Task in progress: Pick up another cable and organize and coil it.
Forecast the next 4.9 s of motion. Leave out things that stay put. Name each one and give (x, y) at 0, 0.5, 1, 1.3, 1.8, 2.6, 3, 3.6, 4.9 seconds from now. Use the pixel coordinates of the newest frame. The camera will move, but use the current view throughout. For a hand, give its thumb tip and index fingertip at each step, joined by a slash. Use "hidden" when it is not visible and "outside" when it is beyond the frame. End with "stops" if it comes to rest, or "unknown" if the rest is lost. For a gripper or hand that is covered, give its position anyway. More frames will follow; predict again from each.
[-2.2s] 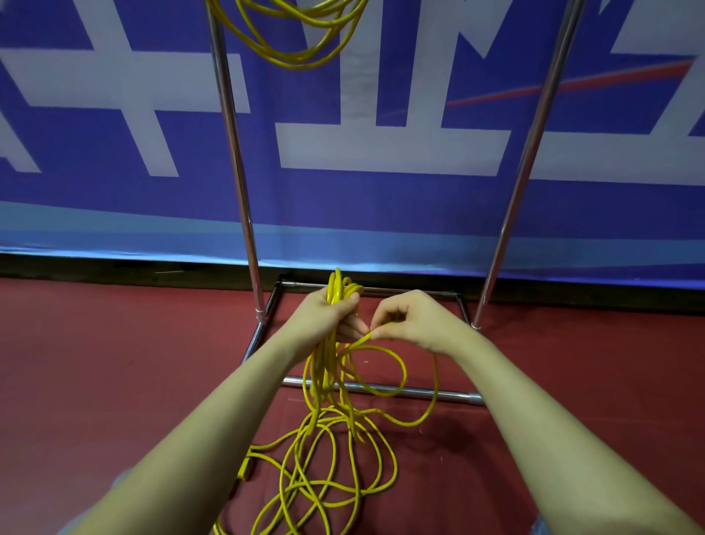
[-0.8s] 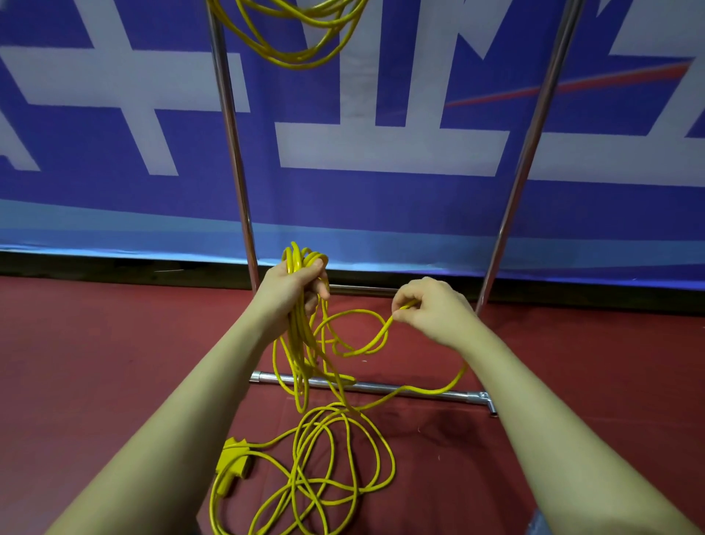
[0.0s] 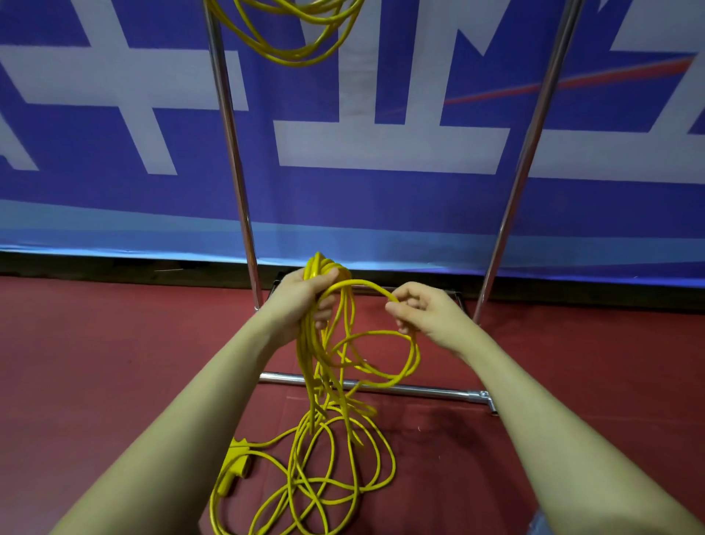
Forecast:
yellow extension cable: (314, 353) (306, 361) (325, 340) (319, 353) (347, 363) (342, 342) (338, 367) (355, 337) (364, 344)
left hand: (340, 270)/(330, 286) (353, 279)/(349, 306) (333, 251)/(340, 261) (356, 284)/(352, 283) (386, 322)/(390, 305) (351, 259)/(355, 255) (381, 310)/(385, 307) (361, 262)/(357, 252) (380, 279)/(384, 269)
right hand: (387, 309)/(390, 307) (377, 286)/(380, 288) (406, 297)/(405, 293) (426, 247)/(416, 246) (425, 228)/(418, 228) (379, 284)/(377, 283) (419, 245)/(411, 240) (379, 294)/(377, 299) (393, 291)/(387, 296)

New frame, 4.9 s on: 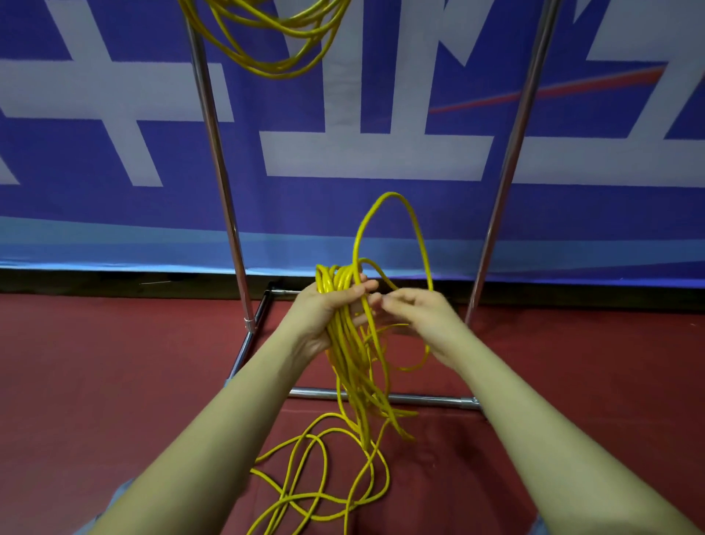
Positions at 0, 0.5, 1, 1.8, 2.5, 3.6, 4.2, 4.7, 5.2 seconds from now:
yellow extension cable: (351, 355) (310, 357) (303, 357) (304, 350) (309, 376) (306, 378) (300, 373) (317, 345) (325, 374)
left hand: (366, 289)/(369, 279) (332, 278)/(337, 277) (312, 276)/(317, 273) (315, 275)/(317, 248) (343, 309)/(347, 317) (340, 305)/(333, 319) (351, 306)/(324, 319) (323, 254)/(327, 274) (359, 307)/(369, 308)
right hand: (380, 300)/(374, 306) (390, 285)/(393, 279) (432, 296)/(432, 303) (403, 336)/(412, 345) (358, 348)/(367, 333) (353, 315)/(365, 315) (381, 290)/(383, 292) (397, 300)/(392, 304) (410, 242)/(399, 239)

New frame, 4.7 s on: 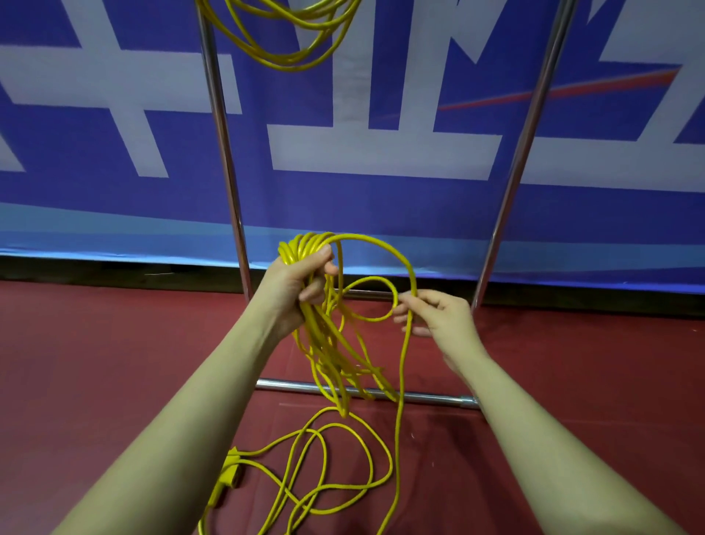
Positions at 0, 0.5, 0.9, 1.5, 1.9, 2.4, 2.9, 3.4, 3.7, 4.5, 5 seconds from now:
yellow extension cable: (323, 340) (330, 368) (362, 375) (328, 345) (319, 353) (358, 368) (345, 339) (326, 341) (328, 339) (303, 352) (326, 377)
left hand: (331, 248)/(335, 269) (366, 303)/(376, 304) (399, 332)/(402, 325) (344, 265)/(343, 263) (346, 280)/(353, 280) (390, 317)/(395, 312) (357, 271)/(354, 264) (332, 260)/(327, 256) (335, 258)/(332, 255) (329, 274)/(336, 279) (364, 320)/(362, 330)
right hand: (403, 297)/(397, 301) (419, 239)/(408, 235) (431, 235)/(416, 232) (351, 322)/(357, 322) (406, 257)/(396, 256) (437, 240)/(426, 237) (374, 293)/(384, 299) (345, 311)/(347, 308) (344, 309)/(345, 312) (389, 343)/(385, 350) (372, 322)/(389, 312)

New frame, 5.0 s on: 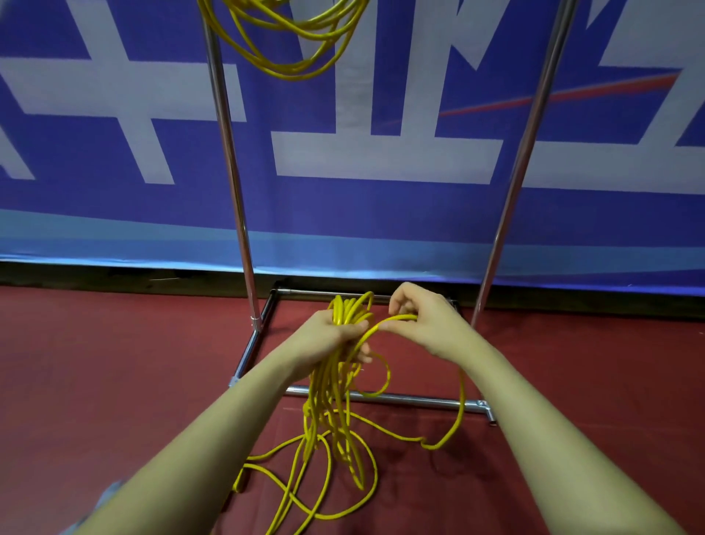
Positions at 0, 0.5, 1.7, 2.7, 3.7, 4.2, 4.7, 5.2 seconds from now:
yellow extension cable: (331, 381) (312, 359) (315, 375) (318, 382) (318, 374) (321, 343) (319, 369) (346, 372)
left hand: (368, 324)/(366, 334) (340, 289)/(347, 300) (349, 300)/(347, 327) (356, 313)/(348, 325) (362, 312)/(342, 324) (321, 257)/(326, 270) (355, 308)/(363, 305) (378, 326)/(381, 317)
right hand: (376, 325)/(392, 315) (400, 305)/(400, 303) (378, 307)/(382, 309) (361, 319)/(364, 319) (382, 299)/(383, 302) (388, 323)/(386, 330) (402, 267)/(391, 270) (409, 262)/(403, 263)

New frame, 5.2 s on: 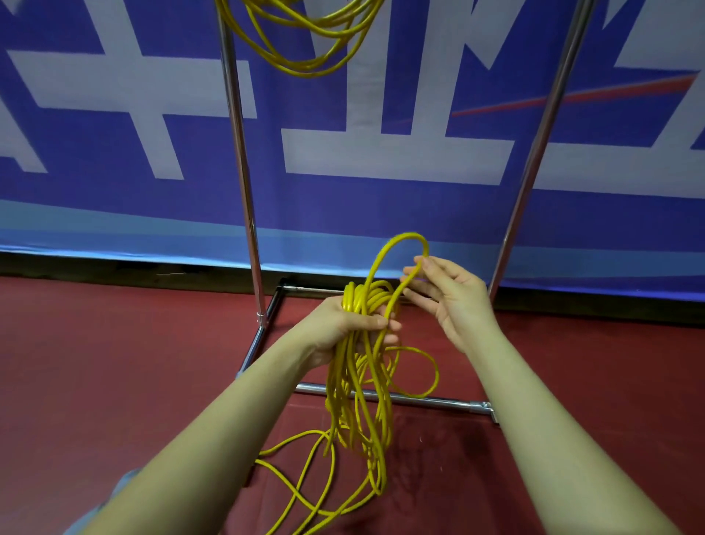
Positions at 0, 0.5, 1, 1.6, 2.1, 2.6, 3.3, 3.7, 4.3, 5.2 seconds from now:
yellow extension cable: (355, 370) (334, 338) (325, 372) (354, 363) (330, 340) (311, 360) (319, 368) (340, 360) (302, 353) (320, 339)
left hand: (387, 324)/(391, 315) (350, 267)/(352, 262) (367, 321)/(373, 315) (385, 314)/(384, 302) (347, 270)/(348, 262) (336, 273)/(339, 287) (363, 314)/(367, 316) (361, 291)/(368, 295) (331, 275)/(341, 280) (342, 264)/(347, 270)
right hand: (420, 261)/(413, 262) (367, 327)/(364, 319) (415, 260)/(408, 259) (430, 266)/(425, 270) (363, 317)/(364, 314) (436, 279)/(429, 274) (382, 325)/(385, 326) (396, 315)/(405, 311) (387, 321)/(386, 321) (413, 304)/(416, 299)

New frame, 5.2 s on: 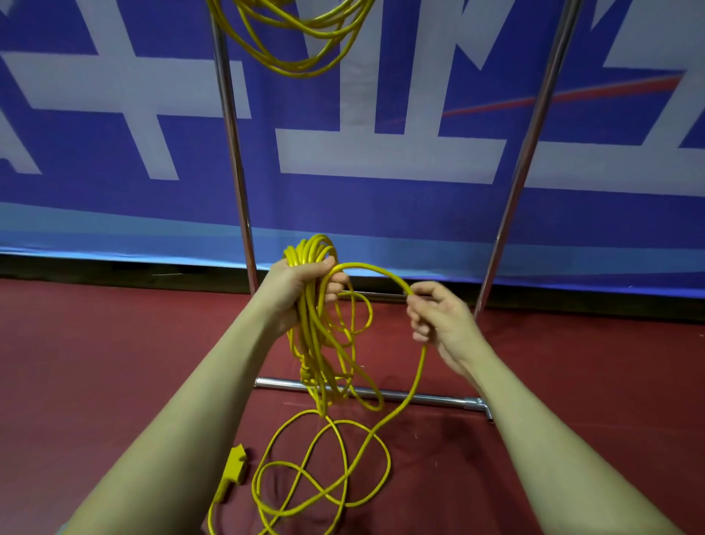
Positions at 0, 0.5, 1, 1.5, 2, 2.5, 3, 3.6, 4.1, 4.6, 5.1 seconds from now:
yellow extension cable: (313, 336) (308, 364) (309, 353) (309, 372) (315, 356) (324, 356) (323, 332) (339, 364) (362, 359) (340, 337) (343, 366)
left hand: (334, 262)/(339, 267) (351, 299)/(354, 317) (339, 278)/(340, 295) (351, 302)/(347, 321) (336, 274)/(326, 295) (362, 292)/(353, 310) (330, 250)/(330, 269) (373, 323)/(379, 318) (389, 312)/(391, 301) (350, 266)/(349, 260) (383, 331)/(384, 316)
right hand: (406, 301)/(407, 296) (361, 306)/(371, 301) (393, 297)/(396, 293) (356, 316)/(361, 312) (390, 311)/(393, 314) (390, 264)/(390, 268) (395, 307)/(392, 310) (408, 240)/(404, 236) (432, 248)/(428, 246) (364, 310)/(363, 303) (418, 252)/(423, 249)

